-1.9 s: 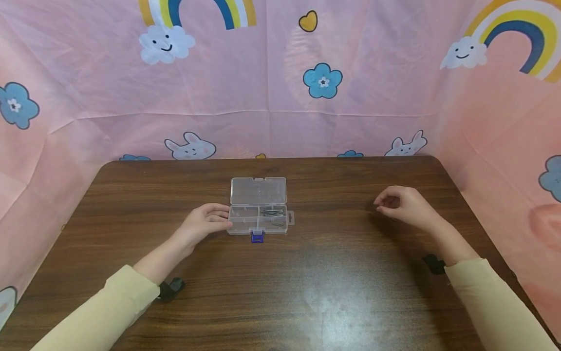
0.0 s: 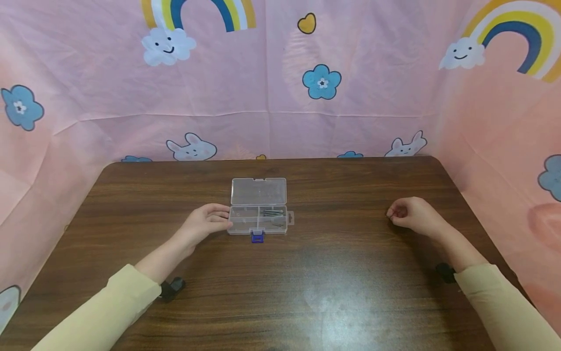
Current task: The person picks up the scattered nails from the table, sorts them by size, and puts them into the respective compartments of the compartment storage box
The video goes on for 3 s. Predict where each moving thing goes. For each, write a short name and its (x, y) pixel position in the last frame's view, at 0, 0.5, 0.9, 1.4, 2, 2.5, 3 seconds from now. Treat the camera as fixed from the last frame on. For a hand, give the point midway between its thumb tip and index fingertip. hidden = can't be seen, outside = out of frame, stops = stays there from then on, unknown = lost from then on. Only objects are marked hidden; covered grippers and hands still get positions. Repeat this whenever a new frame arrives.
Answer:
small dark metal nail: (387, 217) (375, 210) (357, 206) (336, 203) (309, 202) (294, 206) (279, 213)
right hand: (380, 218) (368, 211) (352, 206) (332, 204) (305, 202) (290, 206) (275, 212)

